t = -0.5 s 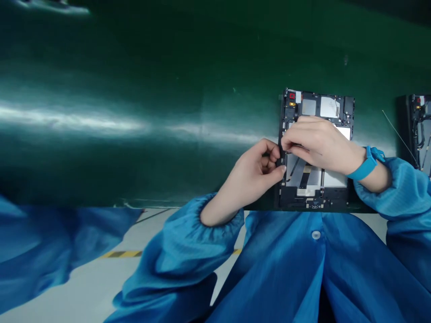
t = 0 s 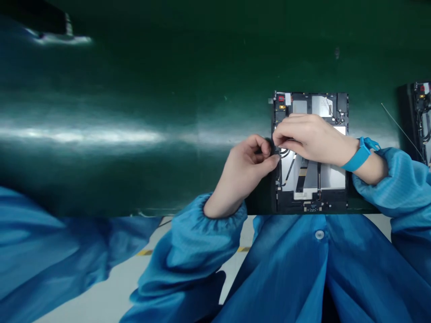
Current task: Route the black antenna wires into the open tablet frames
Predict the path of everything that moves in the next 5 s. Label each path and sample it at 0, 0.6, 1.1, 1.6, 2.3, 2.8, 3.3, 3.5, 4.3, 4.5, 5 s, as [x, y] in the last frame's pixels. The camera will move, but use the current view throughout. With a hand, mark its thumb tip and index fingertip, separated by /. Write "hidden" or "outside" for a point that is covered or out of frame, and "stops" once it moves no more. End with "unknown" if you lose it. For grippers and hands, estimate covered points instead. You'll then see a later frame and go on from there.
open black tablet frame: [310, 153] [310, 153] [310, 153] [310, 153] [310, 157] [210, 114] [112, 93] stops
open black tablet frame: [422, 124] [422, 124] [422, 124] [422, 124] [422, 124] [405, 132] [396, 137] [342, 130] [312, 156] stops
left hand: [281, 161]/[265, 157] [279, 156]/[262, 152] [276, 150]/[259, 139] [279, 130]/[258, 117] [281, 137]/[277, 128] [186, 92]/[176, 65] [328, 137]/[326, 122] [323, 130]/[317, 123] [273, 129]/[276, 131] [277, 124]/[277, 122] [283, 129]/[274, 122]
right hand: [279, 140]/[275, 149] [281, 124]/[274, 133] [280, 122]/[274, 129] [291, 116]/[279, 115] [339, 147]/[351, 113] unknown

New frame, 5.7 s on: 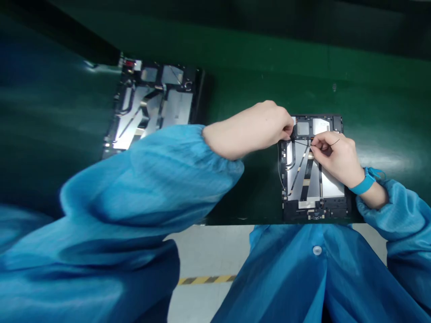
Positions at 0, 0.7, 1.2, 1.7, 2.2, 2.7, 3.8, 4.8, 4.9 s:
left hand: [288, 135]/[282, 140] [300, 152]/[299, 144] [299, 150]/[297, 146] [323, 137]/[321, 141] [325, 135]/[325, 140] [327, 132]/[326, 135] [273, 141]/[271, 152] [290, 184]/[280, 176] [290, 184]/[279, 177]
right hand: [316, 147]/[310, 149] [330, 139]/[321, 140] [334, 142]/[338, 139] [335, 141]/[342, 138] [338, 140]/[349, 136] [330, 137]/[335, 128] [339, 128]/[346, 122] [295, 163]/[291, 170] [302, 166]/[295, 172]

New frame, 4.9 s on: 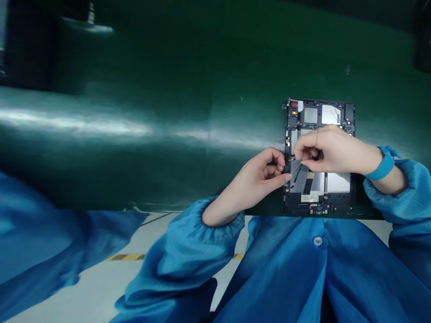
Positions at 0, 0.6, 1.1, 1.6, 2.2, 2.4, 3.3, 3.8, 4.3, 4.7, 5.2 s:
open black tablet frame: [320, 158] [320, 158] [320, 158] [320, 158] [320, 158] [320, 158] [322, 157] [234, 127] [125, 75] stops
open black tablet frame: [427, 35] [427, 35] [427, 35] [427, 35] [427, 35] [427, 35] [427, 35] [427, 35] [427, 35] outside outside
left hand: [294, 177]/[282, 168] [288, 169]/[276, 164] [288, 162]/[272, 157] [286, 151]/[275, 142] [285, 149]/[273, 135] [285, 142]/[272, 125] [295, 123]/[285, 121] [240, 115]/[232, 93] [273, 36]/[273, 28] [331, 27]/[328, 18] [346, 16]/[343, 9]
right hand: [307, 158]/[300, 164] [290, 145]/[285, 151] [290, 141]/[284, 148] [291, 130]/[285, 134] [294, 122]/[288, 124] [295, 121]/[288, 118] [341, 125]/[344, 110] [328, 122]/[330, 108] outside outside outside

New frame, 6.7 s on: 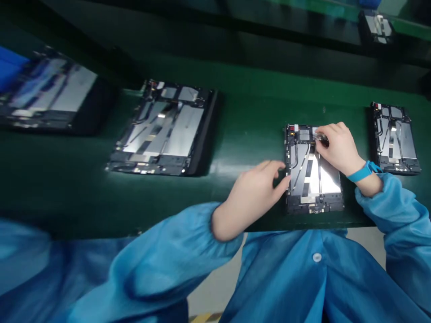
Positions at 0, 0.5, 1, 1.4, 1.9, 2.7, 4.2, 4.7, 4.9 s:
open black tablet frame: [313, 169] [304, 177] stops
left hand: [287, 178]/[285, 173] [296, 157]/[297, 160] [277, 157]/[279, 153] [287, 148]/[285, 145] [288, 151]/[282, 146] [289, 138]/[287, 141] [319, 154]/[320, 158] [320, 154]/[320, 157] [327, 155]/[330, 154]
right hand: [319, 140]/[313, 135] [309, 123]/[306, 126] [312, 135]/[305, 137] [314, 152]/[309, 153] [312, 153]/[308, 153] [321, 152]/[317, 148] [332, 160]/[335, 158] [333, 158]/[342, 155] [331, 152]/[340, 150]

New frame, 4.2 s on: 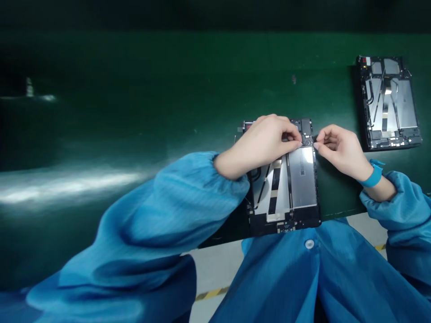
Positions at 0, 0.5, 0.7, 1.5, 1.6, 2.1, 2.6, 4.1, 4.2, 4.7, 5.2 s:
left hand: [297, 142]/[299, 146] [299, 141]/[301, 144] [307, 142]/[311, 139] [298, 134]/[299, 138] [298, 134]/[298, 138] [298, 133]/[299, 138] [273, 130]/[271, 112] [240, 200]/[243, 203] [240, 197]/[238, 195] [253, 199]/[238, 196] [252, 190]/[236, 189]
right hand: [313, 146]/[317, 143] [313, 145]/[325, 139] [307, 139]/[321, 134] [302, 142]/[310, 131] [301, 142]/[310, 131] [305, 141]/[310, 130] [311, 133]/[316, 121] [253, 198]/[236, 200] [256, 193]/[243, 199] [245, 175]/[246, 187] [249, 166]/[248, 178]

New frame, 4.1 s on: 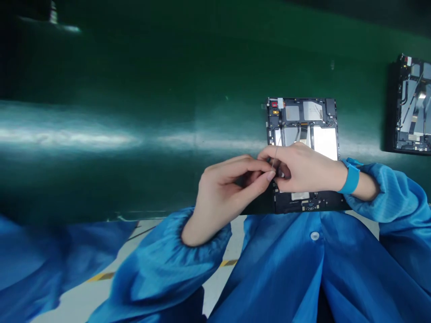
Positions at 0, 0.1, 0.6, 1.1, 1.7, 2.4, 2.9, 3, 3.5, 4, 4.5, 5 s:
open black tablet frame: [305, 154] [305, 154] [305, 154] [305, 154] [305, 154] [305, 154] [305, 154] [305, 154] [305, 154] [306, 159] [254, 141] [86, 86]
open black tablet frame: [414, 105] [414, 105] [414, 105] [414, 105] [414, 105] [414, 105] [414, 105] [414, 105] [414, 105] [414, 105] [414, 105] [408, 116]
left hand: [271, 175]/[271, 178] [270, 172]/[267, 170] [277, 177]/[262, 172] [275, 169]/[260, 165] [273, 163]/[255, 161] [271, 149]/[256, 147] [268, 149]/[252, 138] [267, 144]/[251, 133] [276, 131]/[253, 127] [275, 130]/[265, 126] [242, 120]/[228, 95] [257, 102]/[265, 94]
right hand: [276, 176]/[261, 175] [279, 172]/[267, 175] [272, 153]/[270, 165] [276, 145]/[272, 157] [273, 140]/[269, 151] [266, 132]/[262, 140] [272, 124]/[266, 128] [276, 118]/[266, 122] [281, 121]/[267, 121] [317, 126]/[317, 101] [297, 152]/[304, 114] [388, 83]/[401, 66]

